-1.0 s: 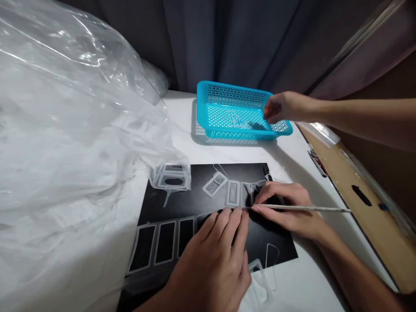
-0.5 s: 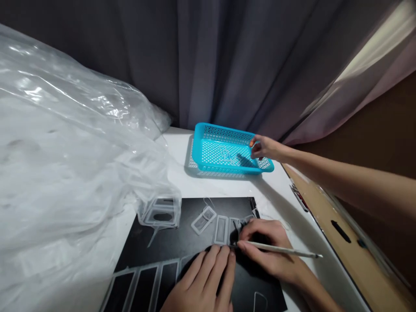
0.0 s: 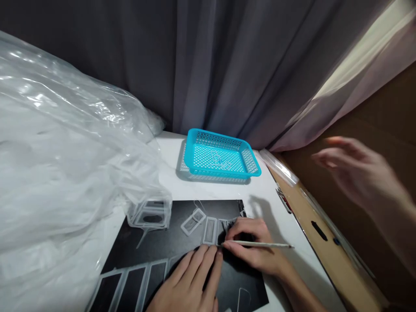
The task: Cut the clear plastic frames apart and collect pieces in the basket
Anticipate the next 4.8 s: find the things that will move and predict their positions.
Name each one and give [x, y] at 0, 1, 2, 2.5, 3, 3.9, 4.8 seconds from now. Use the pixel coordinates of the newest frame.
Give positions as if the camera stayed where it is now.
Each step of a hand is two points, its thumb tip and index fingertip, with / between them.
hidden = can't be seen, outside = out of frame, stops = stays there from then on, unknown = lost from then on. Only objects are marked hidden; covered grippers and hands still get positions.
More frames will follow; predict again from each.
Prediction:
white craft knife: [256, 244] [263, 255] [265, 251] [267, 254] [266, 249] [267, 250] [281, 197]
strip of clear plastic frames: [158, 282] [160, 285] [161, 286] [163, 286] [162, 285] [163, 286] [168, 280]
left hand: [218, 288]/[220, 257] [224, 299]/[225, 257] [226, 295]/[227, 255] [228, 298]/[225, 265] [229, 299]/[227, 256] [230, 300]/[227, 261] [229, 303]/[225, 268]
right hand: [249, 214]/[247, 213] [229, 252]/[232, 256] [229, 249]/[233, 247] [230, 251]/[234, 258] [230, 254]/[234, 257] [230, 241]/[234, 250] [252, 175]/[257, 181]

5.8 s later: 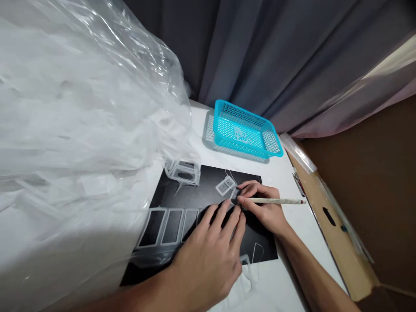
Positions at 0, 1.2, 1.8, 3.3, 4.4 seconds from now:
white craft knife: [272, 201] [274, 217] [277, 216] stops
right hand: [238, 197]/[243, 203] [238, 205]/[242, 207] [239, 207]/[242, 208] [242, 205]/[242, 206] [244, 205]/[242, 207]

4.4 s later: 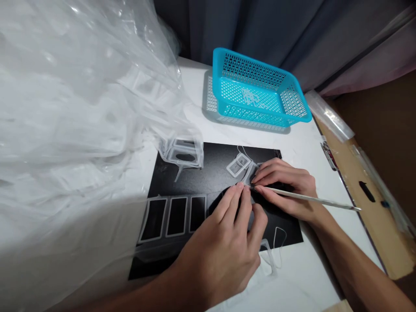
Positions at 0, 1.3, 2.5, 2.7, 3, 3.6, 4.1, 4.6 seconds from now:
white craft knife: [306, 198] [305, 199] [305, 198] [305, 197] [304, 199] [302, 205] [298, 214] [305, 195]
right hand: [257, 187]/[256, 190] [256, 189]/[256, 191] [256, 188]/[256, 192] [256, 189]/[255, 191] [255, 187]/[255, 192] [255, 188]/[256, 194] [258, 185]/[255, 190] [268, 169]/[267, 173]

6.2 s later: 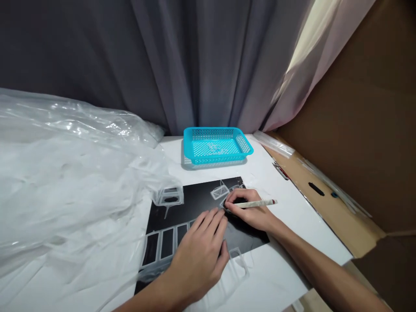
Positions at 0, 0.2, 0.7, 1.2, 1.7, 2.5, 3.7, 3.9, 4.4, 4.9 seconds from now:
white craft knife: [251, 205] [251, 210] [253, 214] [253, 214] [254, 213] [258, 211] [257, 212] [257, 212] [255, 222] [264, 212]
left hand: [224, 239]/[229, 219] [226, 241]/[229, 219] [230, 244]/[230, 219] [230, 246]/[232, 221] [225, 239]/[232, 222] [226, 241]/[231, 223] [230, 242]/[232, 224] [229, 243]/[232, 223] [229, 244]/[233, 223] [230, 244]/[232, 228]
right hand: [225, 204]/[228, 210] [225, 206]/[229, 212] [226, 209]/[228, 216] [228, 210]/[229, 216] [228, 210]/[229, 216] [231, 208]/[233, 212] [230, 210]/[233, 215] [230, 210]/[233, 216] [231, 211]/[231, 216] [240, 197]/[240, 200]

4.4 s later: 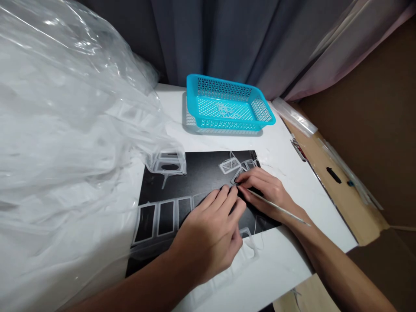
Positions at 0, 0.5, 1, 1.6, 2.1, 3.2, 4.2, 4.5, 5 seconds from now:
white craft knife: [272, 205] [282, 193] [316, 141] [292, 118] [263, 156] [290, 177] [270, 180] [277, 181] [265, 179]
strip of clear plastic frames: [184, 211] [185, 210] [181, 213] [178, 215] [180, 215] [158, 209] [182, 212] stops
small clear plastic frame: [229, 165] [229, 165] [229, 165] [229, 165] [233, 179] [237, 186] [231, 178] [230, 175] [228, 172]
left hand: [236, 223]/[242, 201] [237, 223]/[239, 206] [237, 224]/[238, 207] [239, 229]/[242, 210] [243, 230]/[249, 208] [221, 192]/[224, 195] [234, 218]/[234, 192] [241, 230]/[236, 196] [238, 226]/[237, 194]
right hand: [242, 188]/[241, 194] [253, 172]/[252, 177] [283, 124]/[285, 132] [247, 113]/[253, 125] [225, 159]/[239, 168] [255, 172]/[262, 185] [234, 176]/[240, 184] [237, 179]/[248, 183] [230, 182]/[238, 183]

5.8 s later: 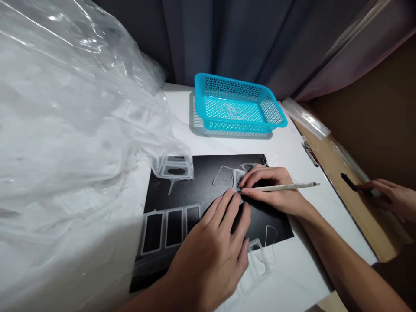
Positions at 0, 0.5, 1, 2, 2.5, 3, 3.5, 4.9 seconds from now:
white craft knife: [280, 187] [283, 197] [280, 219] [322, 147] [291, 196] [285, 198] [281, 220] [286, 191]
strip of clear plastic frames: [193, 218] [193, 220] [193, 220] [194, 224] [193, 224] [194, 223] [195, 223] [170, 231]
left hand: [249, 238]/[251, 205] [249, 238]/[248, 208] [251, 241]/[248, 206] [268, 260]/[249, 214] [266, 259]/[251, 213] [261, 252]/[248, 211] [261, 252]/[250, 211] [232, 207]/[239, 212]
right hand: [241, 192]/[246, 193] [242, 195]/[246, 199] [244, 195]/[244, 202] [280, 144]/[290, 151] [247, 193]/[255, 200] [244, 196]/[250, 204] [248, 199]/[241, 206] [263, 194]/[271, 199]

